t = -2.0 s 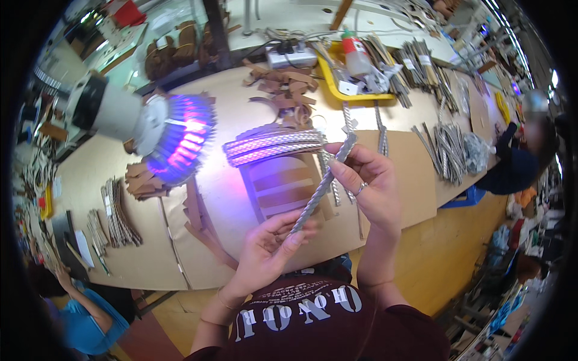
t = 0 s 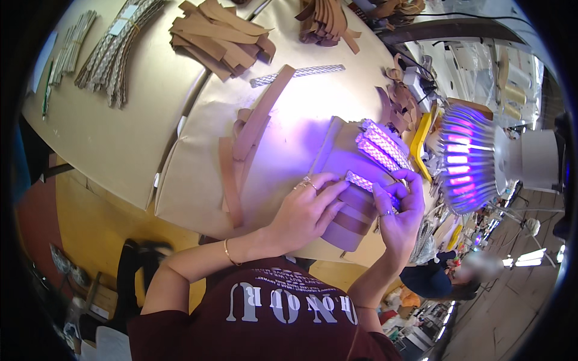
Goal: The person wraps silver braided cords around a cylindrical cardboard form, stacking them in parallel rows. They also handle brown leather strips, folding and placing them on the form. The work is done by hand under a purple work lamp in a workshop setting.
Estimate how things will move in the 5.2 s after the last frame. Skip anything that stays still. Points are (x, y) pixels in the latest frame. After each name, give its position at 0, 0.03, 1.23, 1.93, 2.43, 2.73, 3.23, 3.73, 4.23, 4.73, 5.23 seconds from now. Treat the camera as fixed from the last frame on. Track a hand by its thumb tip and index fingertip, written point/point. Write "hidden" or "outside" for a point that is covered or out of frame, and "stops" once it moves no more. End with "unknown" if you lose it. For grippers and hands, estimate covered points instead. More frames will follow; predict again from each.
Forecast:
silver braided cord: (376, 190) (375, 185) (372, 186) (376, 191) (365, 186) (358, 182) (353, 179) (345, 179) (351, 179) (354, 177) (351, 164)
left hand: (336, 204)/(344, 181) (337, 203)/(345, 181) (338, 207)/(348, 181) (340, 207)/(349, 178) (329, 200)/(340, 173) (323, 198)/(333, 168) (313, 195)/(328, 165) (318, 197)/(318, 162) (324, 195)/(334, 164) (343, 233)/(361, 200) (350, 228)/(369, 190)
right hand: (376, 186)/(392, 172) (375, 184)/(392, 172) (370, 183)/(393, 174) (390, 199)/(398, 202) (379, 190)/(379, 193) (371, 187)/(370, 191) (369, 177)/(363, 179) (365, 178)/(357, 184) (378, 182)/(362, 178) (376, 179)/(370, 175) (363, 180)/(358, 179)

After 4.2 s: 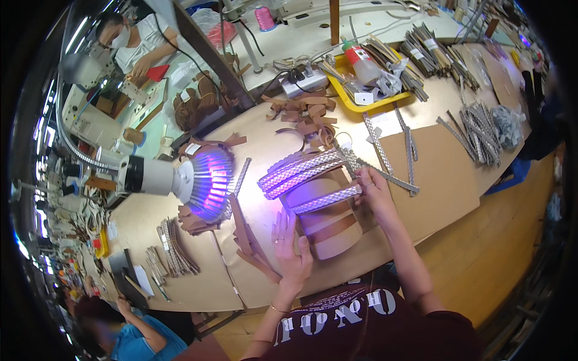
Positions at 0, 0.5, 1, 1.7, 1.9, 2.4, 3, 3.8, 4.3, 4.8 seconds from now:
silver braided cord: (327, 199) (306, 206) (297, 202) (302, 204) (301, 204) (299, 206) (300, 204) (302, 204) (299, 206) (304, 200)
left hand: (305, 234)/(292, 212) (339, 244)/(321, 215) (359, 231)/(333, 196) (358, 228)/(329, 202) (362, 228)/(329, 206) (357, 226)/(329, 203) (357, 226)/(331, 200) (363, 225)/(331, 203) (362, 225)/(331, 202) (344, 234)/(324, 209)
right hand: (363, 168)/(353, 180) (335, 181)/(334, 182) (331, 192)/(334, 192) (335, 190)/(332, 194) (333, 192)/(329, 195) (329, 195)/(331, 201) (332, 196)/(337, 203) (334, 194)/(338, 201) (332, 198)/(339, 205) (336, 187)/(335, 193)

